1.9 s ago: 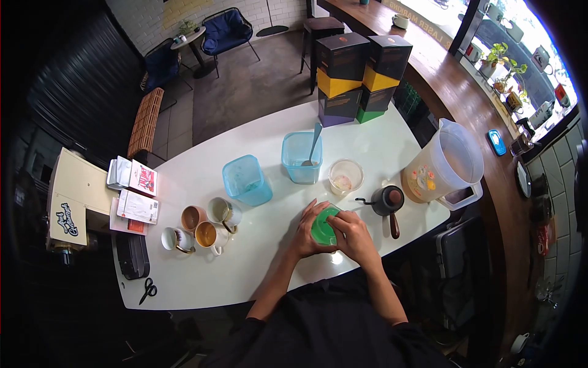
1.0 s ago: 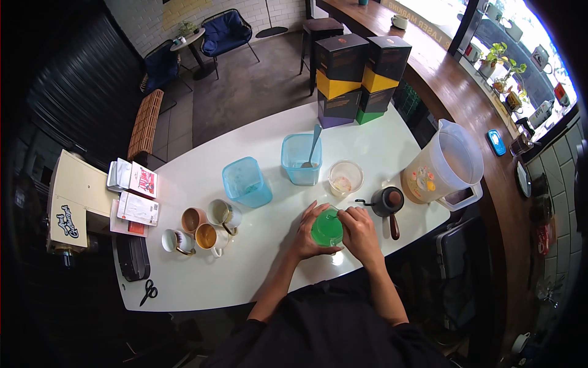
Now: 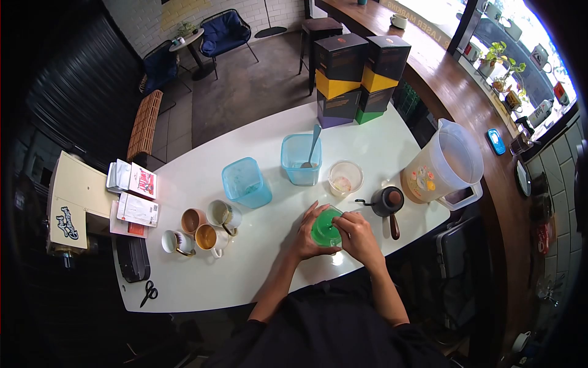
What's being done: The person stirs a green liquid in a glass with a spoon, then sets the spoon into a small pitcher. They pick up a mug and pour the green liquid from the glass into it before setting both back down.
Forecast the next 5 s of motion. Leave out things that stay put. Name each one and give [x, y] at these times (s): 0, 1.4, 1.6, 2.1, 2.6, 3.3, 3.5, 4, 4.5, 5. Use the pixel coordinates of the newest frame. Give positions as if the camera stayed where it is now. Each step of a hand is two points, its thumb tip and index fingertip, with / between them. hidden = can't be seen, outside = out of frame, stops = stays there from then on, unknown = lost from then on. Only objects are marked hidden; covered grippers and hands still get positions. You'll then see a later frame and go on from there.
right hand: [339, 225]/[335, 220] [333, 223]/[331, 217] [342, 219]/[340, 211] [334, 223]/[331, 214] [338, 224]/[335, 216] [336, 225]/[331, 217] [340, 218]/[338, 212] [334, 223]/[331, 216] [340, 222]/[338, 216] [347, 217]/[345, 213]

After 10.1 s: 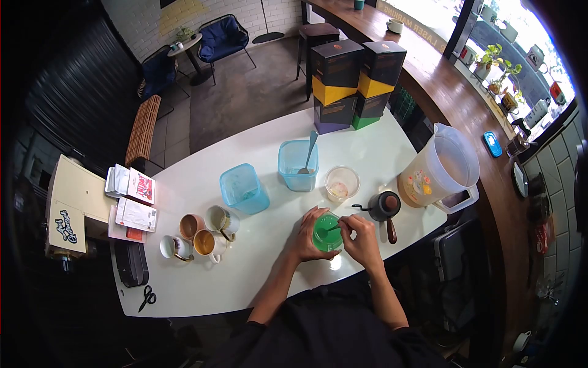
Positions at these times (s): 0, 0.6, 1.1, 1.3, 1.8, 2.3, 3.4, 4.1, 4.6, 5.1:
right hand: [341, 225]/[339, 222] [342, 222]/[341, 219] [336, 227]/[335, 224] [340, 225]/[339, 222] [340, 219]/[339, 214] [339, 221]/[335, 212] [338, 224]/[336, 218] [336, 228]/[333, 222] [337, 226]/[334, 217] [330, 232]/[328, 225]

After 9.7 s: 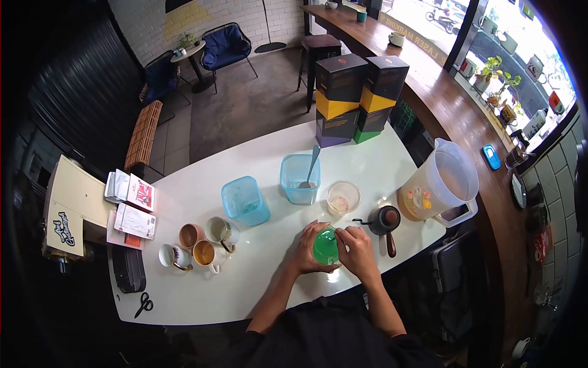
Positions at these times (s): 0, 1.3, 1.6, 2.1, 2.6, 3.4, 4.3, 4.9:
right hand: [337, 237]/[336, 232] [331, 242]/[329, 238] [338, 237]/[336, 233] [328, 245]/[326, 241] [336, 236]/[335, 232] [335, 235]/[333, 230] [335, 237]/[333, 231] [339, 238]/[338, 229]

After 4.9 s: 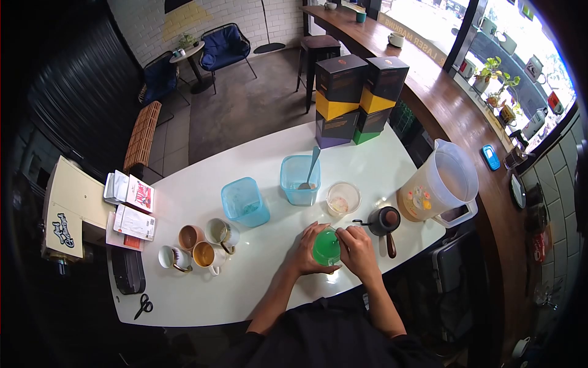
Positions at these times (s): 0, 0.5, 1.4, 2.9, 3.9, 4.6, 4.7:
right hand: [340, 239]/[338, 230] [330, 248]/[329, 241] [331, 243]/[328, 236] [332, 243]/[328, 238] [335, 238]/[329, 231] stops

